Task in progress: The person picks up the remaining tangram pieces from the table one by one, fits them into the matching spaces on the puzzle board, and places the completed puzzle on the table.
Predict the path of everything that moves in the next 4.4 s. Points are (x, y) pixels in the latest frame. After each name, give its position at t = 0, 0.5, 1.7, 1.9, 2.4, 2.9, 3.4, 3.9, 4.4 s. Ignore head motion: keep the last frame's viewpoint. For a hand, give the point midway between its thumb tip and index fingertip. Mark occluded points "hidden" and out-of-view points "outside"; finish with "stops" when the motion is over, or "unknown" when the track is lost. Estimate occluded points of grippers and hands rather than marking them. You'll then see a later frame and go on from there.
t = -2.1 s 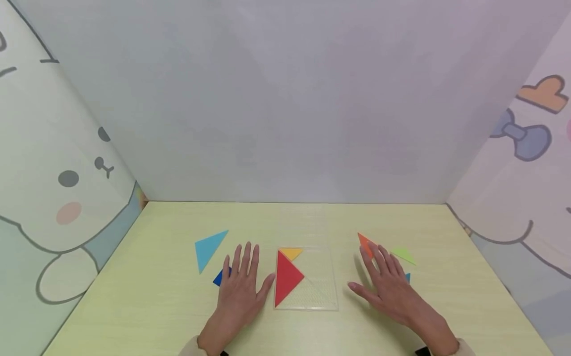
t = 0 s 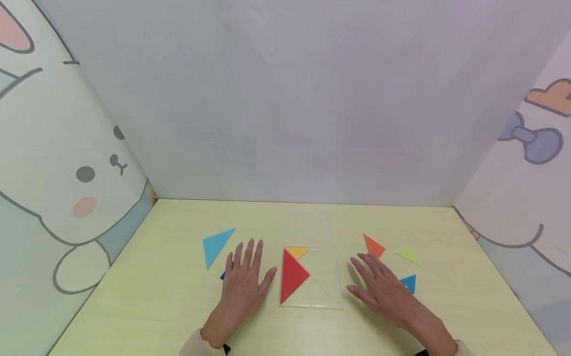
left hand: (265, 259) (257, 250) (230, 233) (226, 233) (220, 236) (215, 239) stops
right hand: (352, 278) (347, 287) (340, 300) stops

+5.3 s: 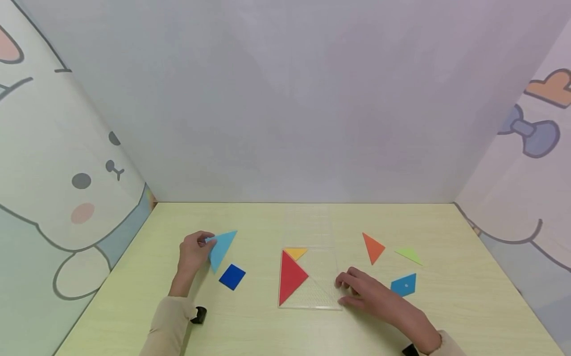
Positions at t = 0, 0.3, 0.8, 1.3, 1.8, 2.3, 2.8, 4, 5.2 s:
large light blue triangle: (219, 247) (223, 246) (232, 246) (241, 247) (249, 249) (261, 252) (270, 256) (287, 270) (304, 288)
left hand: (210, 242) (214, 240) (224, 238) (233, 238) (245, 239) (258, 242) (269, 246) (289, 259) (307, 278)

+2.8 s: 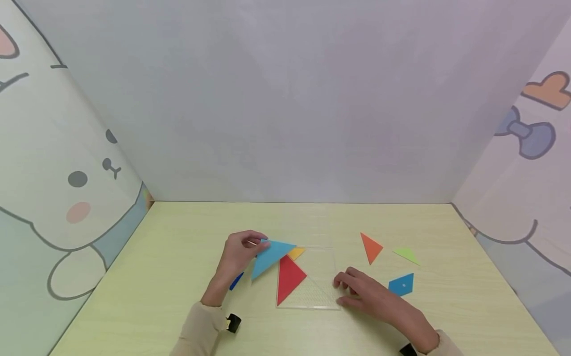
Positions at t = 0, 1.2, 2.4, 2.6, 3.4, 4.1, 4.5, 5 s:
large light blue triangle: (269, 255) (287, 270) (304, 288) (306, 290) (309, 297) stops
left hand: (267, 245) (287, 259) (306, 277) (309, 279) (315, 285) (313, 286) (312, 288) (313, 291)

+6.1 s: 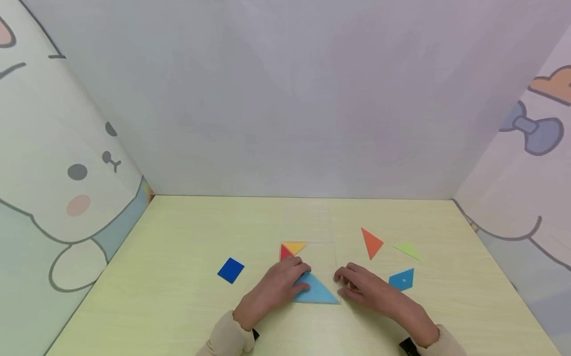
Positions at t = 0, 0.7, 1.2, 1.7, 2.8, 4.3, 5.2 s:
left hand: (310, 284) (296, 281) (292, 280) (291, 287) unknown
right hand: (338, 292) (339, 293) (338, 293) (339, 293) (369, 288) (403, 289) (400, 282)

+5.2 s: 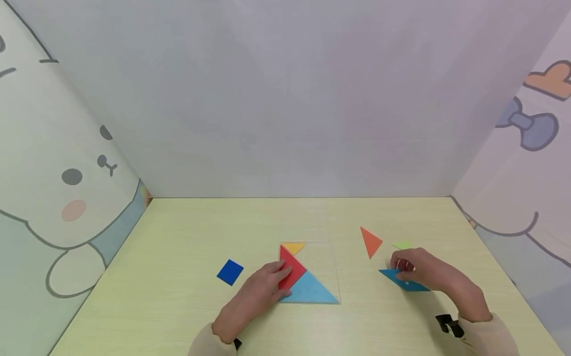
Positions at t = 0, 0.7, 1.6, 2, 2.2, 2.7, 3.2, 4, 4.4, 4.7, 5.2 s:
blue parallelogram: (405, 281) (392, 278) (376, 275) (367, 274) (364, 274) (354, 275) (345, 276) (334, 281) (332, 279) stops
right hand: (399, 280) (387, 276) (371, 273) (363, 270) (360, 269) (351, 271) (342, 271) (332, 276) stops

